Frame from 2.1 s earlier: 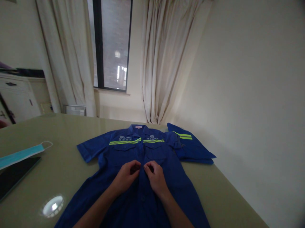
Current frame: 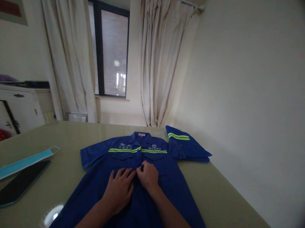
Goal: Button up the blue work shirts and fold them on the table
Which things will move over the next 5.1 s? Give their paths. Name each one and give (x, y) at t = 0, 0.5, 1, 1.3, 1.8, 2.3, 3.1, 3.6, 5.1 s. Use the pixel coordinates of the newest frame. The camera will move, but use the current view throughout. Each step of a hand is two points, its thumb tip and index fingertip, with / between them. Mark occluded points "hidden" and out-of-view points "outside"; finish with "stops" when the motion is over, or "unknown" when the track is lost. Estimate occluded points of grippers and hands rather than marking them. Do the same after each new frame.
blue work shirt with neon stripes: (137, 187) (140, 181) (140, 182) (140, 182) (140, 182) (140, 181) stops
left hand: (131, 180)/(137, 171) (138, 169)/(140, 170) (139, 166)/(142, 169) (139, 166)/(142, 170) (138, 166)/(141, 166) (139, 167)/(142, 167) (134, 172)/(140, 165) (139, 156)/(141, 157) (140, 155)/(141, 154)
right hand: (141, 167)/(141, 168) (142, 166)/(142, 166) (144, 166)/(142, 167) (143, 167)/(141, 168) (143, 166)/(140, 167) (143, 167)/(142, 167) (143, 156)/(143, 156) (144, 155)/(143, 156) (143, 158)/(142, 157)

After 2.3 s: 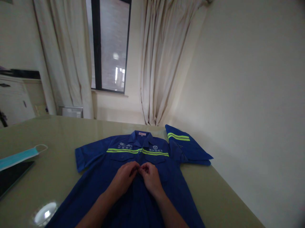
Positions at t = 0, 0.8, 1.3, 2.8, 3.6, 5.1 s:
blue work shirt with neon stripes: (137, 186) (137, 186) (137, 184) (138, 184) (138, 184) (132, 181)
left hand: (136, 171)/(140, 170) (131, 176)/(138, 168) (137, 157)/(139, 158) (138, 157)/(138, 156) (137, 158)/(140, 158) (106, 139)/(106, 135)
right hand: (141, 170)/(139, 170) (141, 158)/(141, 158) (142, 157)/(141, 157) (141, 160)/(140, 159) (142, 155)/(140, 158) (155, 152)/(154, 146)

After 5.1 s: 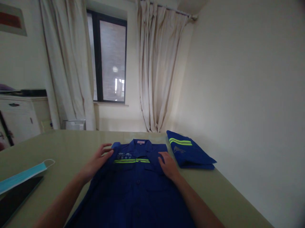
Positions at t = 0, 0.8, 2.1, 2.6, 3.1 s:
blue work shirt with neon stripes: (137, 190) (138, 180) hidden hidden (136, 201)
left hand: (110, 149)/(110, 146) (121, 156)/(116, 149) unknown
right hand: (158, 159)/(157, 153) (155, 153)/(161, 148) unknown

